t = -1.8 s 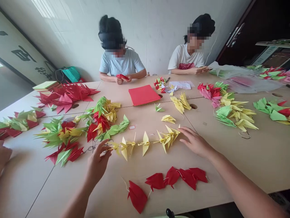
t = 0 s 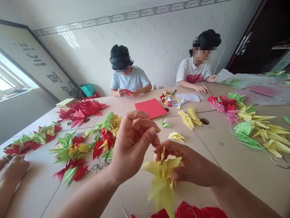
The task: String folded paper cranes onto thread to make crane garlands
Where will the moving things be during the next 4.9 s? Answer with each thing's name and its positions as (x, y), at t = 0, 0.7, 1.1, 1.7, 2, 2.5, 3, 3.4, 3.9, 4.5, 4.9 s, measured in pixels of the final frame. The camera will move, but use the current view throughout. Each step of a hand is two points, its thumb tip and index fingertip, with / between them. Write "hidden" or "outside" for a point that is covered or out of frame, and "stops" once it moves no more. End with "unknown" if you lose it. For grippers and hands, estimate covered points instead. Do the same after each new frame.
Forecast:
string of yellow paper cranes: (163, 179) (163, 151) (155, 145) (163, 141) (162, 141) (160, 143) (162, 146) (162, 151) (162, 149) (160, 147) (151, 141)
left hand: (155, 130)/(148, 119) (142, 121)/(139, 117) (145, 125)/(146, 124) (163, 148)/(161, 139) (159, 147)/(160, 140) (160, 144)/(157, 141) (166, 150)/(164, 140) (169, 154)/(170, 137) (168, 152)/(166, 128) (161, 142)/(160, 124) (149, 127)/(151, 125)
right hand: (172, 178)/(158, 158) (176, 144)/(158, 143) (163, 140)/(161, 137) (168, 146)/(162, 134) (165, 143)/(165, 129) (161, 147)/(164, 146) (160, 148)/(164, 155) (161, 149)/(166, 159) (163, 145)/(168, 157) (165, 131)/(171, 145) (158, 147)/(155, 140)

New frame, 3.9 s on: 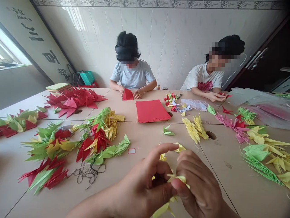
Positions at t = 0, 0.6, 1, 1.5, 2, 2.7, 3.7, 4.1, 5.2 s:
string of yellow paper cranes: (173, 184) (168, 176) (155, 162) (156, 158) (156, 158) (166, 166) (169, 163) (165, 161) (164, 165)
left hand: (183, 191)/(181, 150) (171, 169)/(172, 141) (156, 144)/(160, 141) (156, 145)/(161, 146) (154, 142)/(161, 144) (172, 185)/(165, 150) (171, 165)/(170, 152) (166, 164)/(161, 138) (173, 169)/(161, 168)
right hand: (177, 178)/(181, 196) (178, 152)/(182, 172) (163, 172)/(159, 158) (158, 171)/(154, 175) (160, 173)/(156, 176) (183, 163)/(185, 164) (173, 163)/(175, 152) (179, 162)/(175, 163) (171, 175)/(171, 159)

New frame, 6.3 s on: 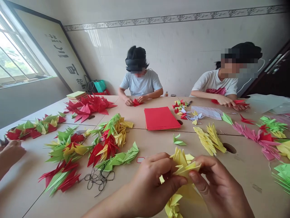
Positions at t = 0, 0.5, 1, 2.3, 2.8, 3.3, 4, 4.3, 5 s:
string of yellow paper cranes: (182, 176) (183, 185) (185, 180) (184, 177) (171, 169) (171, 167) (172, 174) (177, 169) (179, 166)
left hand: (186, 179)/(172, 185) (192, 188)/(183, 168) (193, 186)/(182, 165) (184, 177)/(196, 163) (167, 146)/(172, 144) (164, 152)/(171, 150) (168, 149)/(172, 149) (162, 152)/(167, 143) (177, 174)/(166, 132)

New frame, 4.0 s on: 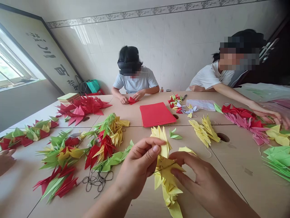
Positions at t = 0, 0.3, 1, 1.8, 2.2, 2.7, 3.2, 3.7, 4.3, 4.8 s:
string of yellow paper cranes: (167, 170) (171, 164) (173, 160) (173, 166) (173, 165) (182, 176) (179, 170) (180, 172) (173, 177) (173, 176)
left hand: (160, 145)/(165, 145) (155, 149)/(160, 139) (172, 169)/(159, 128) (172, 180)/(169, 141) (181, 196)/(169, 141) (171, 164)/(176, 144) (182, 179)/(189, 168) (179, 177)/(188, 168) (171, 164)/(161, 133) (167, 157)/(174, 155)
right hand: (174, 167)/(168, 161) (187, 157)/(182, 157) (187, 179)/(181, 171) (182, 176)/(184, 160) (187, 174)/(184, 166) (199, 186)/(191, 176) (189, 180)/(186, 161) (185, 169)/(190, 172) (188, 162)/(182, 166) (184, 181)/(178, 177)

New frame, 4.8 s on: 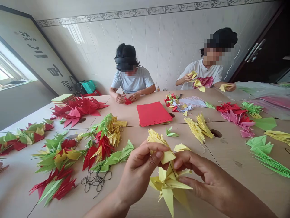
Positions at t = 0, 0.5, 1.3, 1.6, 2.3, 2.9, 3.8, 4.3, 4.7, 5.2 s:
string of yellow paper cranes: (168, 171) (176, 166) (167, 163) (167, 162) (164, 153) (170, 170) (157, 161) (163, 150) (167, 156) (169, 158)
left hand: (162, 153)/(169, 151) (163, 153)/(173, 151) (177, 171)/(171, 169) (178, 167)/(170, 171) (177, 167)/(179, 152) (166, 163)/(176, 151) (155, 146)/(161, 142) (146, 144)/(154, 137) (149, 147)/(159, 140) (180, 190)/(174, 147)
right hand: (178, 174)/(172, 171) (185, 167)/(184, 170) (179, 174)/(176, 151) (176, 167)/(173, 160) (172, 165)/(169, 159) (170, 159)/(173, 166) (162, 181)/(157, 173) (178, 161)/(176, 153) (187, 172)/(183, 162) (184, 168)/(181, 155)

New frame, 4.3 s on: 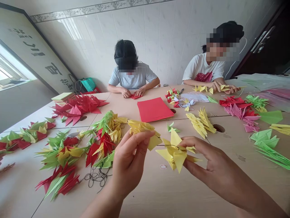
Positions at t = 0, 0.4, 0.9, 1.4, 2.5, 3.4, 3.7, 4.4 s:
string of yellow paper cranes: (164, 147) (169, 152) (171, 154) (174, 161) (155, 148) (158, 147) (163, 152) (166, 146)
left hand: (147, 140)/(155, 133) (150, 143)/(160, 137) (183, 187)/(176, 143) (178, 169)/(186, 152) (151, 140)/(159, 135) (151, 147)/(159, 143) (158, 149)/(167, 147) (144, 147)/(158, 137)
right hand: (180, 157)/(178, 148) (190, 168)/(186, 159) (186, 164)/(183, 151) (182, 165)/(177, 161) (177, 176)/(170, 150) (173, 163)/(170, 154) (168, 168)/(166, 155) (192, 158)/(189, 157)

